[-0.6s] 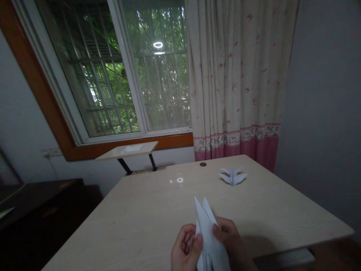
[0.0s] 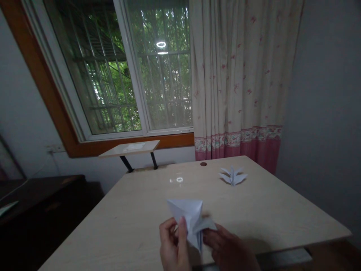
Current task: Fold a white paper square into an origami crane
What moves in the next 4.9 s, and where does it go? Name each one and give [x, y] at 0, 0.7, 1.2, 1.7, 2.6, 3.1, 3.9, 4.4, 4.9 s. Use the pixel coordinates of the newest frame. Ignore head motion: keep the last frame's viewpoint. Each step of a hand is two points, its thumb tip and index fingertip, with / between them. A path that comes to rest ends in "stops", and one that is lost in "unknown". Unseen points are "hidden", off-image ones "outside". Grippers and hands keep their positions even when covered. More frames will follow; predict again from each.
white origami paper crane: [192, 218] [201, 217] [195, 221] [198, 221] [187, 214] [174, 212] [152, 208] stops
white origami paper crane: [234, 178] [234, 178] [234, 178] [234, 178] [234, 178] [234, 177] [211, 246] [206, 260] [208, 236]
left hand: [185, 219]/[181, 220] [181, 218]/[178, 220] [183, 215]/[179, 214] [174, 210]/[170, 210] [182, 212]/[180, 203] unknown
right hand: [222, 234]/[206, 232] [218, 209]/[217, 216] [206, 222]/[213, 227] [218, 225]/[221, 219] [186, 239]/[177, 210] [229, 177]/[229, 174] [214, 247]/[209, 221] [211, 256]/[209, 211] [206, 240]/[209, 211]

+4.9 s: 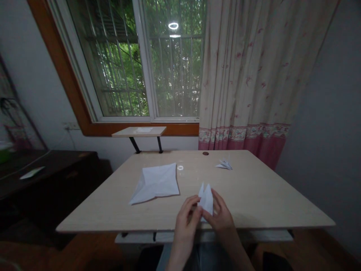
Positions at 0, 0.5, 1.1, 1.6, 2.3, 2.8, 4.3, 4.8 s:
white origami paper crane: [206, 202] [202, 199] [199, 192] [195, 192] [194, 202] [189, 196] [205, 230] [207, 226]
left hand: [200, 206]/[201, 201] [199, 209]/[198, 199] [195, 204]/[192, 194] [197, 201]/[194, 194] [188, 205]/[194, 209] [186, 193]/[188, 197] [206, 211]/[200, 204] [203, 210]/[202, 202]
right hand: [202, 210]/[207, 191] [203, 203]/[202, 199] [200, 201]/[209, 185] [201, 198]/[203, 201] [205, 186]/[203, 180] [202, 191]/[200, 186] [210, 224]/[218, 225] [213, 220]/[218, 217]

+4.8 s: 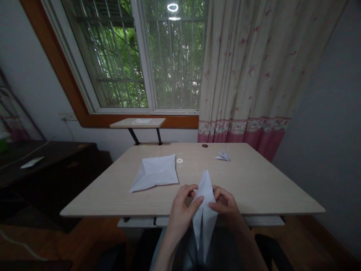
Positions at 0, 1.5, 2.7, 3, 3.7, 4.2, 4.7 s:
white origami paper crane: [205, 211] [198, 201] [160, 162] [158, 172] [155, 171] stops
white origami paper crane: [223, 157] [223, 157] [223, 157] [223, 157] [222, 156] [217, 152] [193, 177]
left hand: [201, 197]/[200, 190] [183, 183]/[178, 183] [145, 166]/[143, 168] [140, 174]/[138, 170] [147, 153]/[143, 147] [170, 163]/[173, 160] [185, 179]/[186, 167]
right hand: [210, 206]/[216, 204] [211, 209]/[211, 202] [173, 156]/[176, 164] [172, 167]/[175, 167] [219, 159]/[224, 154] [219, 153]/[217, 155] [194, 180]/[191, 182]

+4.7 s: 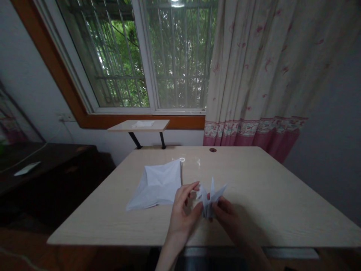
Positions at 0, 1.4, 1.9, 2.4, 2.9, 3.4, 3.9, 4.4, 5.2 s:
white origami paper crane: [210, 199] [226, 223] [229, 228] [225, 227] [254, 265] [235, 251] [227, 247] [231, 255] outside
left hand: [200, 201]/[200, 185] [221, 244]/[218, 223] [218, 238]/[218, 224] [218, 248]/[223, 236] outside [229, 259]/[227, 238] [224, 247]/[228, 252] [219, 255]/[225, 249] outside
right hand: [211, 204]/[206, 203] [223, 237]/[224, 223] [232, 241]/[230, 234] [226, 234]/[224, 225] unknown

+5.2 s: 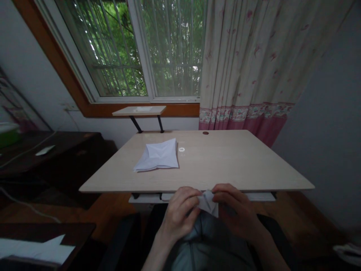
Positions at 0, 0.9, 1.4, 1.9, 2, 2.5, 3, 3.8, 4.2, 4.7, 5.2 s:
white origami paper crane: [208, 203] [209, 204] [211, 222] [196, 193] [196, 188] [194, 173] [177, 150] [160, 162] [158, 158] [154, 154] [154, 154]
left hand: [196, 204]/[202, 204] [198, 198]/[200, 199] [202, 212]/[208, 212] [186, 182]/[185, 183] [186, 180]/[184, 182] [182, 167]/[180, 170] [177, 164]/[162, 141] [143, 160]/[143, 157] [142, 155]/[142, 154] [172, 160]/[170, 151] [194, 174]/[193, 161]
right hand: [218, 203]/[211, 202] [214, 194]/[215, 197] unknown

